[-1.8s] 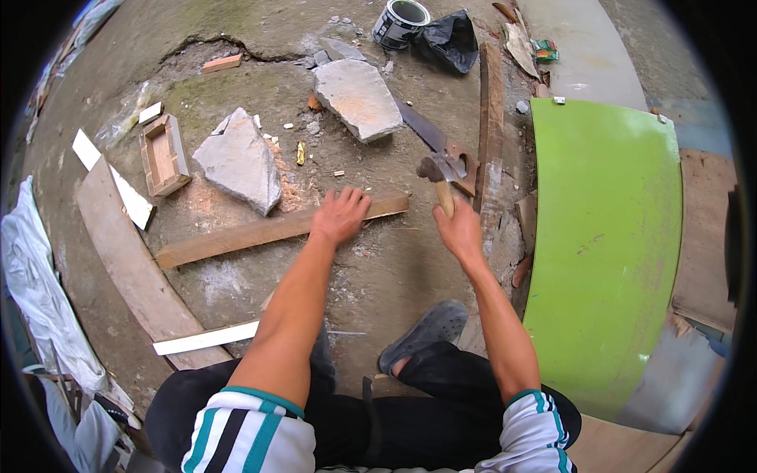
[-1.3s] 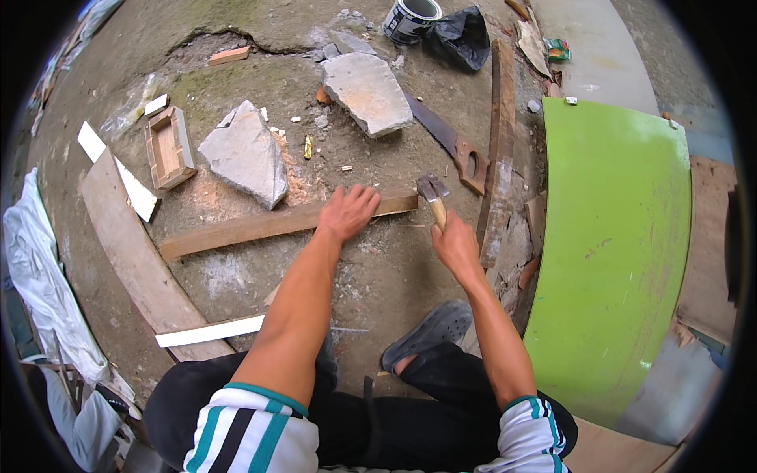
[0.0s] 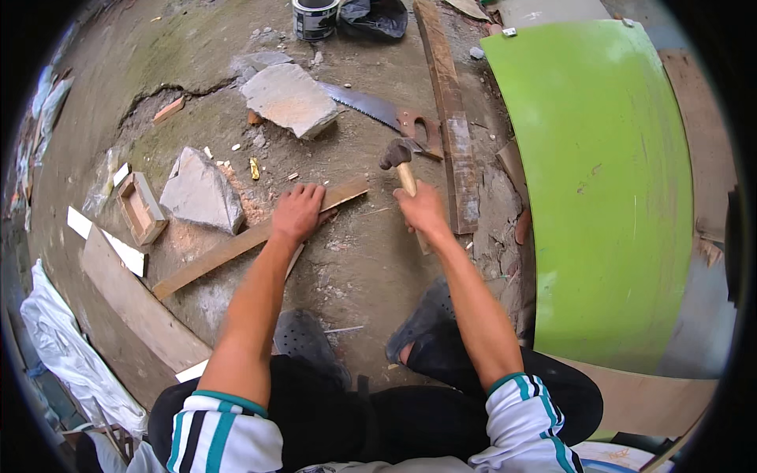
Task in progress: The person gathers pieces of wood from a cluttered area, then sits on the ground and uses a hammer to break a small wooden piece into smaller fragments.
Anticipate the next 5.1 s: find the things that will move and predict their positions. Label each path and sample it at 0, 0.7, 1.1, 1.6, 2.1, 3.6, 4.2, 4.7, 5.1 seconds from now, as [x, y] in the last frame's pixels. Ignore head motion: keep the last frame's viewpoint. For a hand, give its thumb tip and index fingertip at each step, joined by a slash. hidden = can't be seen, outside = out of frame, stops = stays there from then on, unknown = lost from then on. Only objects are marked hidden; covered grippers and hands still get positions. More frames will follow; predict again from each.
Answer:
claw hammer with wooden handle: [408, 181] [404, 178] [396, 175] [401, 177] [402, 167] [400, 179] [390, 193] [401, 177] [392, 186]
long brown wooden beam: [260, 234] [263, 231] [261, 210] [263, 208] [243, 210] [269, 243] [272, 239] [259, 232] [267, 234]
left hand: [330, 212]/[319, 191] [317, 195]/[303, 206] [310, 162]/[306, 186] [328, 157]/[310, 173] [331, 169]/[303, 148] [324, 216]/[314, 199] [324, 217]/[315, 197] [330, 206]/[307, 194] [333, 206]/[309, 194]
right hand: [398, 190]/[406, 196] [388, 175]/[388, 184] [378, 170]/[379, 174] [376, 172]/[387, 177] [382, 168]/[389, 176] [392, 189]/[398, 189] [385, 195]/[392, 193] [391, 184]/[395, 186] [380, 191]/[389, 193]

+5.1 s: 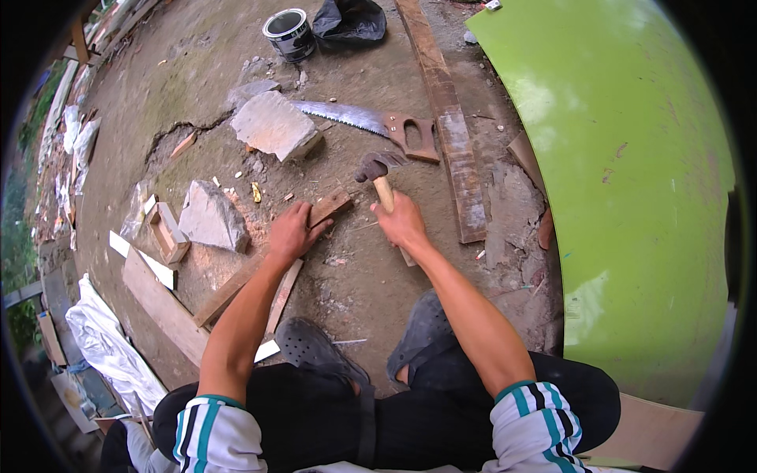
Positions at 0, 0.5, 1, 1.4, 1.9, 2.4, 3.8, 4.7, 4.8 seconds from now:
claw hammer with wooden handle: [386, 197] [386, 202] [390, 187] [392, 192] [380, 199] [365, 187] [339, 140] [311, 152] [310, 153]
long brown wooden beam: [267, 254] [269, 257] [269, 258] [264, 253] [263, 261] [249, 255] [203, 247] [196, 273] [195, 273]
left hand: [327, 223]/[306, 214] [328, 228]/[307, 217] [327, 227]/[306, 218] [323, 224]/[303, 214] [314, 211]/[308, 226] [318, 220]/[298, 193] [242, 186]/[223, 186] [217, 214]/[198, 214] [217, 215]/[198, 213]
right hand: [372, 204]/[384, 205] [377, 210]/[389, 208] [376, 200]/[387, 198] [378, 201]/[389, 200] [363, 208]/[365, 205] [344, 191]/[349, 188] [319, 159]/[335, 160] [298, 171]/[310, 171] [298, 172]/[310, 172]

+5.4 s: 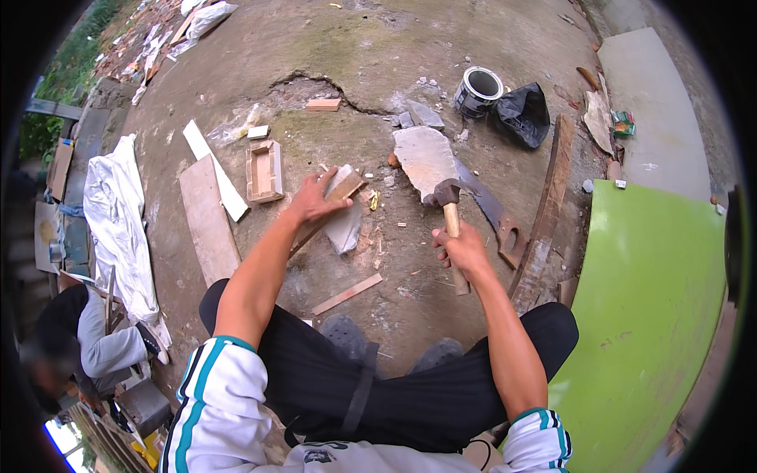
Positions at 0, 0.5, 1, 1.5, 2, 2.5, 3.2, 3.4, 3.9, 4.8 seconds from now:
claw hammer with wooden handle: [452, 223] [450, 225] [436, 214] [455, 233] [451, 243] [444, 246] [450, 231] [481, 216] [479, 225] [438, 243]
long brown wooden beam: [296, 239] [307, 253] [309, 255] [303, 245] stops
left hand: [352, 207]/[333, 167] [377, 225]/[364, 201] [376, 229]/[367, 209] [376, 235]/[372, 214] [378, 241]/[375, 219] stops
right hand: [436, 232]/[442, 236] [433, 231]/[442, 238] [419, 218]/[432, 231] [437, 237]/[447, 248] [435, 243]/[443, 256] [425, 247]/[432, 258] [430, 230]/[441, 245] [455, 207]/[460, 226] [451, 221]/[457, 236] [428, 240]/[435, 249]

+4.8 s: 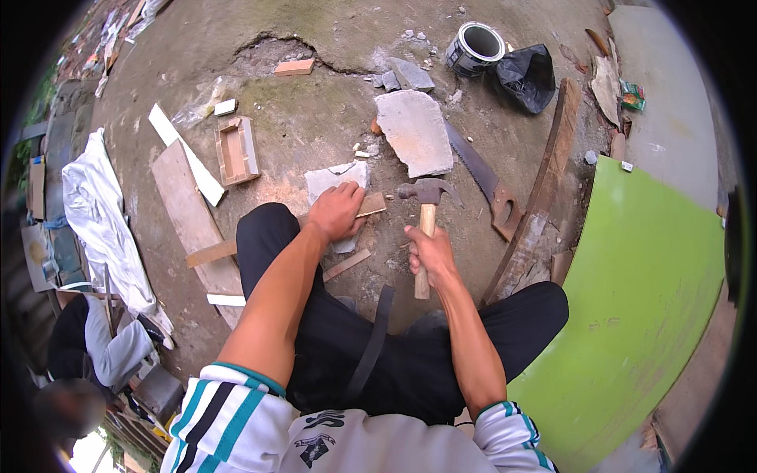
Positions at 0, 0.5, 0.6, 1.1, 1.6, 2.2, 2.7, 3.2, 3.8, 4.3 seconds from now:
claw hammer with wooden handle: [426, 227] [436, 223] [462, 219] [459, 224] [449, 215] [425, 225] [401, 229] [420, 222] [436, 215] [453, 229]
right hand: [415, 225]/[423, 233] [420, 221]/[426, 235] [434, 215]/[438, 230] [428, 219]/[433, 233] [424, 216]/[431, 228] [413, 222]/[418, 233] [396, 237]/[403, 242] [409, 227]/[413, 235] [414, 217]/[418, 225] [440, 243]/[446, 244]

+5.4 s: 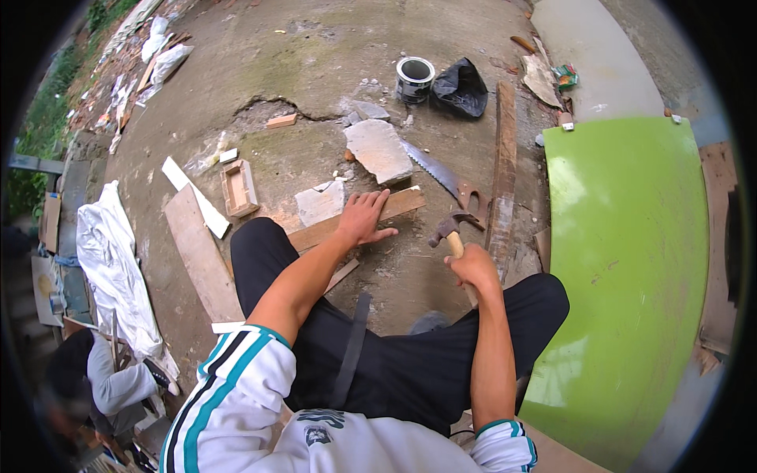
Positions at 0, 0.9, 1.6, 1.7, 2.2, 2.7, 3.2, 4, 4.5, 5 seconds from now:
claw hammer with wooden handle: [455, 246] [473, 220] [466, 243] [463, 251] [437, 242] [439, 237] [439, 238] [466, 224] [471, 238] [447, 209]
long brown wooden beam: [325, 229] [353, 258] [359, 265] [369, 261] [376, 257] stops
small orange wooden block: [282, 121] [282, 121] [282, 121] [282, 121] [282, 121] [281, 120] [292, 115] [412, 216] [422, 218] [421, 218]
left hand: [394, 226]/[384, 190] [393, 224]/[384, 235] [401, 247]/[390, 230] [407, 245]/[396, 228] [385, 207]/[379, 198] [302, 124]/[286, 113] [305, 116]/[286, 114] [424, 242]/[408, 216] [419, 223]/[404, 202] [411, 215]/[408, 205]
right hand: [447, 259]/[460, 267] [466, 232]/[476, 235] [463, 259]/[469, 250] [459, 265]/[462, 250] [445, 253]/[439, 240] [448, 244]/[445, 233] [449, 249]/[446, 237] [472, 243]/[471, 230] [481, 233]/[483, 229] [467, 183]/[470, 187]

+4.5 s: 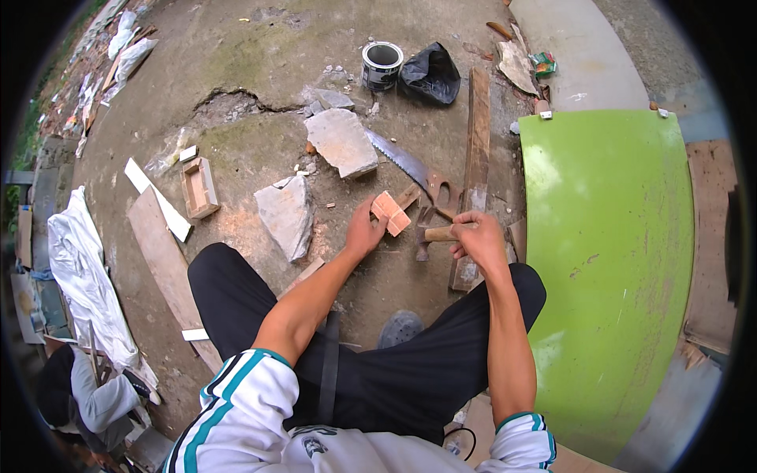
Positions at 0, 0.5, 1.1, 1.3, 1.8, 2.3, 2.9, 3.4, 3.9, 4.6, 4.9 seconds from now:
claw hammer with wooden handle: [442, 234] [416, 202] [425, 190] [424, 189] [426, 201] [421, 204] [417, 204] [413, 199] [412, 197] [400, 190] [386, 183]
long brown wooden beam: [344, 259] [344, 259] [344, 259] [344, 259] [344, 259] [344, 250] [350, 251] [352, 248] [349, 252] [326, 281] [330, 277]
left hand: [387, 217]/[371, 195] [378, 209]/[375, 199] [381, 211]/[379, 198] [385, 213]/[382, 202] [386, 216]/[381, 202] [371, 259]/[358, 238] [365, 266]/[359, 242] [362, 266]/[356, 243] [364, 258]/[352, 239] [348, 275]/[329, 265] [352, 274]/[331, 268]
right hand: [453, 228]/[455, 225] [437, 174]/[440, 179] [444, 163]/[449, 167] [447, 161]/[451, 165] [444, 166]/[450, 173] [468, 160]/[463, 173] [466, 167]/[460, 178] [453, 163]/[446, 169] [434, 167]/[439, 181] [422, 132]/[421, 144] [396, 125]/[395, 138]

